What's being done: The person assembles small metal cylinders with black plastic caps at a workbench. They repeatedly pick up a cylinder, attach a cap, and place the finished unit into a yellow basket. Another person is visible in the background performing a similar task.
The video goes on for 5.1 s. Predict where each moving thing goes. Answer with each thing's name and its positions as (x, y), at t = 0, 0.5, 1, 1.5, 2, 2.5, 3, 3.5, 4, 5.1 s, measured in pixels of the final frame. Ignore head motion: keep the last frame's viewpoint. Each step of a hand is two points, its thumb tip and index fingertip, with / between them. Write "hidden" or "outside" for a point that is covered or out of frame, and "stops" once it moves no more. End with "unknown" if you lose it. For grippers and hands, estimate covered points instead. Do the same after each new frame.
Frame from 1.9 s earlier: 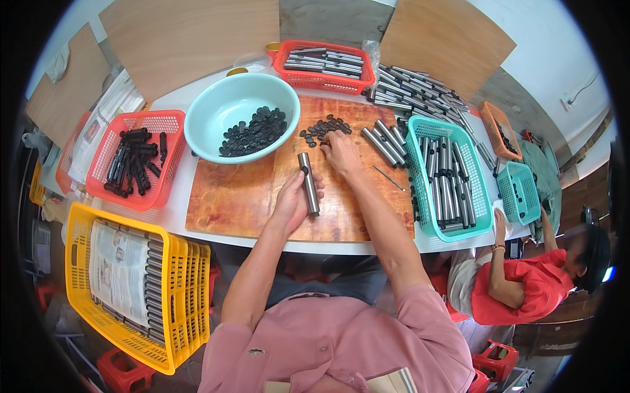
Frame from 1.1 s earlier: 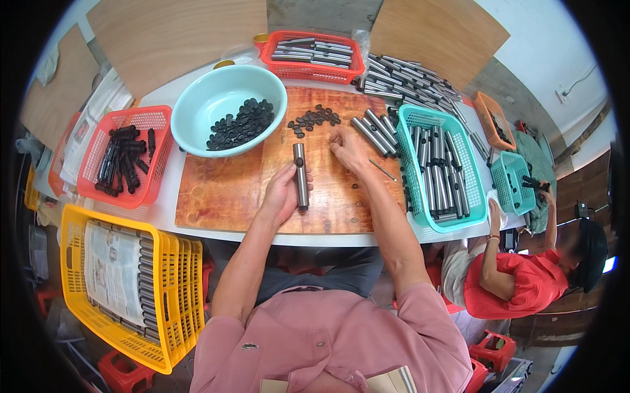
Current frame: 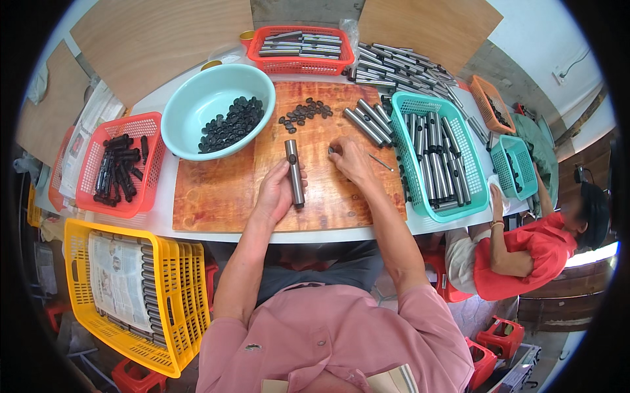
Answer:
small black plastic cap: (332, 149) (311, 156) (299, 161) hidden hidden hidden hidden hidden hidden hidden
left hand: (287, 162)/(298, 161) (289, 162)/(299, 157) (293, 165)/(300, 152) (292, 161)/(299, 154) (288, 158)/(304, 160) (290, 162)/(303, 163) (300, 169)/(309, 165) (302, 177)/(302, 157) stops
right hand: (332, 154)/(336, 147) (316, 163)/(315, 151) (303, 168)/(303, 158) (299, 168)/(298, 158) (317, 161)/(318, 156) (313, 163)/(314, 162) (316, 159)/(316, 158) (318, 152)/(313, 155) (316, 166)/(312, 158) (304, 141)/(310, 140)

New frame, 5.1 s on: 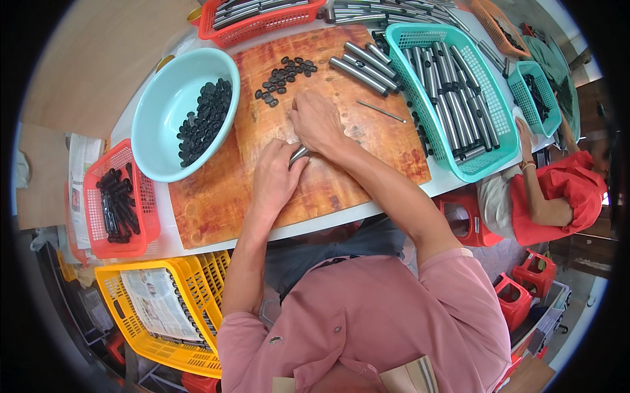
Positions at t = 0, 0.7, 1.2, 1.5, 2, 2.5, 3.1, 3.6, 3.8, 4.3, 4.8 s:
metal cylinder with side hole: (296, 155) (294, 154) (301, 157) (298, 150) (293, 152) (296, 159) (278, 144) (277, 164) (278, 166) (281, 165) (288, 171)
left hand: (304, 158)/(298, 146) (303, 160)/(297, 148) (305, 163)/(302, 150) (302, 158)/(296, 145) (300, 157)/(296, 144) (303, 162)/(297, 152) (285, 140)/(279, 130) (269, 140)/(285, 144) (271, 139)/(286, 144) (284, 146)/(291, 148) (290, 157)/(295, 148)
right hand: (291, 111)/(299, 107) (296, 110)/(302, 107) (295, 115)/(304, 110) (298, 100)/(303, 101) (288, 113)/(297, 106) (288, 117)/(295, 108) (309, 91)/(312, 97) (304, 91)/(306, 95) stops

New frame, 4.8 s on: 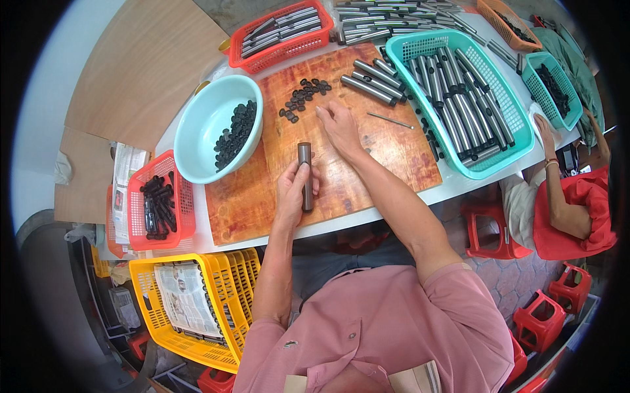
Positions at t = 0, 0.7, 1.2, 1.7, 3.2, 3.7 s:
small black plastic cap: hidden hidden (295, 156) hidden (304, 158) (308, 159)
left hand: (307, 164)/(314, 156) (298, 162)/(310, 162) (290, 159)/(303, 152) (298, 162)/(298, 148) (298, 162)/(306, 150) (300, 163)/(308, 152)
right hand: (319, 108)/(323, 114) (317, 109)/(323, 112) (312, 123)/(315, 123) (306, 157)/(311, 154) (310, 164)/(308, 154) (311, 166)/(309, 157)

